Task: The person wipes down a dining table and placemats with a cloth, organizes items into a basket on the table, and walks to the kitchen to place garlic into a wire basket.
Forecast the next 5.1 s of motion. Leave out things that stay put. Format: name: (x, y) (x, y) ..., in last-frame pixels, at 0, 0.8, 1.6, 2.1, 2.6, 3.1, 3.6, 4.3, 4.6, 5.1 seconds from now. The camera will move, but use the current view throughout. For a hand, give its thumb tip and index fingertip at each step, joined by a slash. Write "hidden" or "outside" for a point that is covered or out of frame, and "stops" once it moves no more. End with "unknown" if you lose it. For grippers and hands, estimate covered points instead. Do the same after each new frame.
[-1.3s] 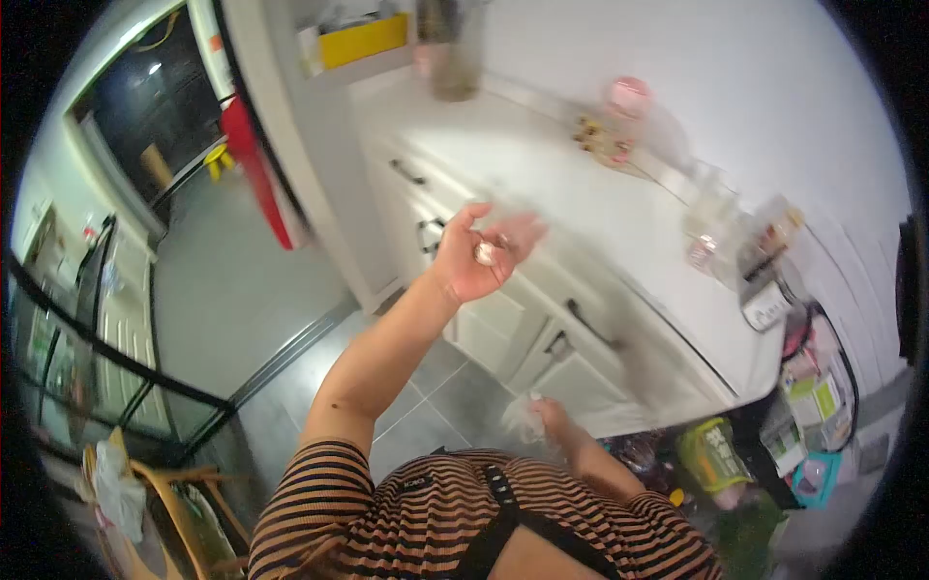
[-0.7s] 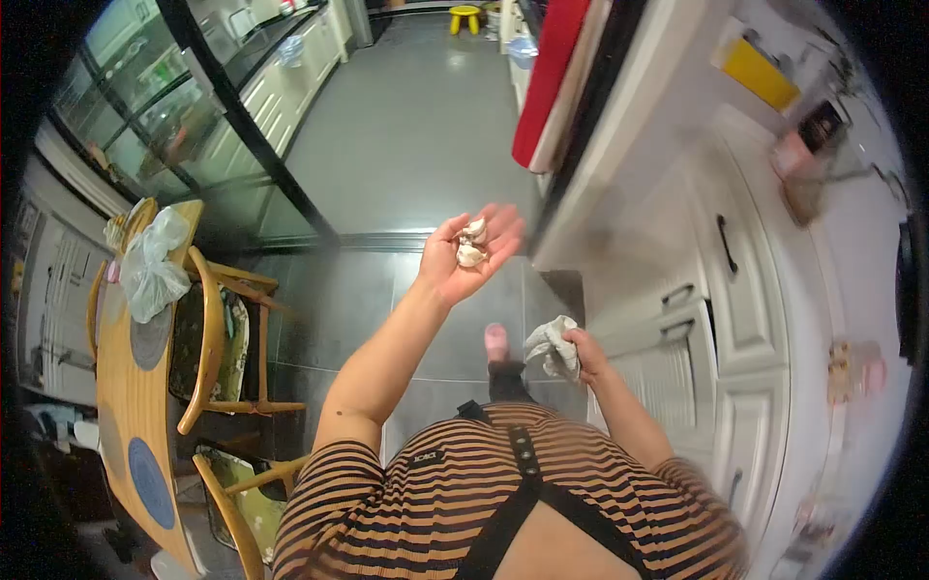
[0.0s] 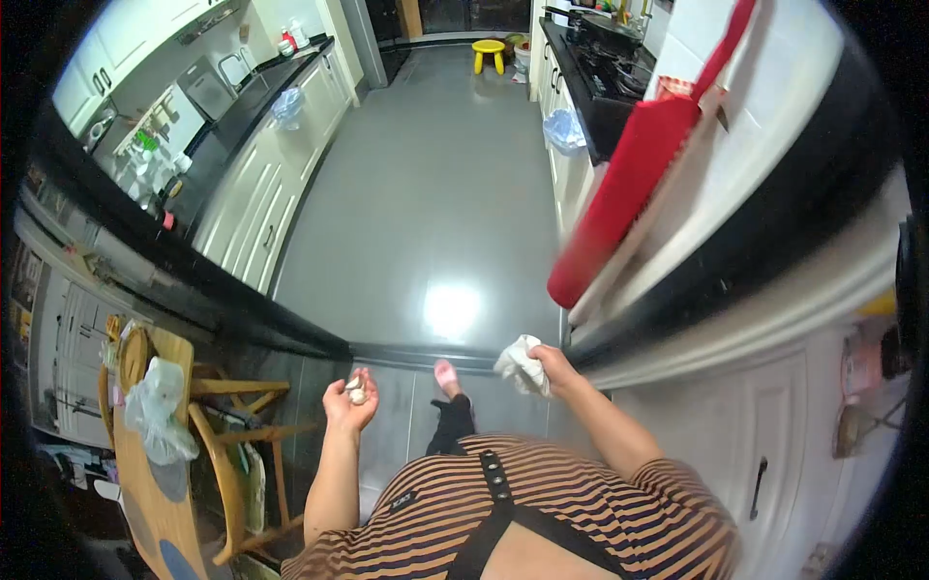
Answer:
bunch of white garlic cloves: (356, 390) (388, 113) (393, 39) (412, 17) (425, 6) outside outside outside outside outside
crumpled white cloth: (523, 364) (506, 138) (483, 66) (480, 47) (480, 22) (495, 27) (499, 38) (469, 35) (484, 12) (470, 14)
left hand: (345, 377)/(357, 368) (383, 111)/(389, 109) (391, 38)/(394, 39) (408, 15)/(413, 16) (422, 4)/(426, 5) outside outside outside outside outside
right hand: (528, 352)/(517, 350) (512, 128)/(501, 132) (486, 60)/(481, 65) (483, 42)/(482, 48) (484, 19)/(481, 22) (496, 25)/(496, 29) (510, 35)/(505, 37) (478, 34)/(476, 36) (490, 11)/(486, 14) (477, 13)/(475, 16)

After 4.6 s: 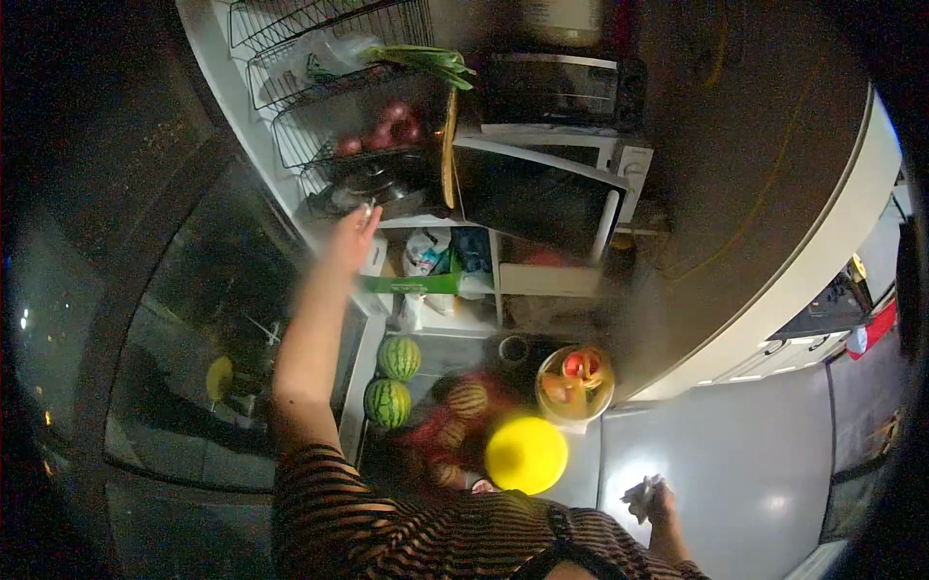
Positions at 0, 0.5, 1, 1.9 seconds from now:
bunch of white garlic cloves: (366, 212) (355, 146) (396, 131) hidden
crumpled white cloth: (642, 497) (635, 535) (624, 533) (621, 538)
left hand: (364, 210)/(368, 209) (366, 148)/(364, 145) (401, 141)/(396, 134) (398, 135)/(394, 130)
right hand: (655, 477)/(636, 491) (662, 511)/(639, 519) (655, 517)/(629, 523) (650, 524)/(632, 529)

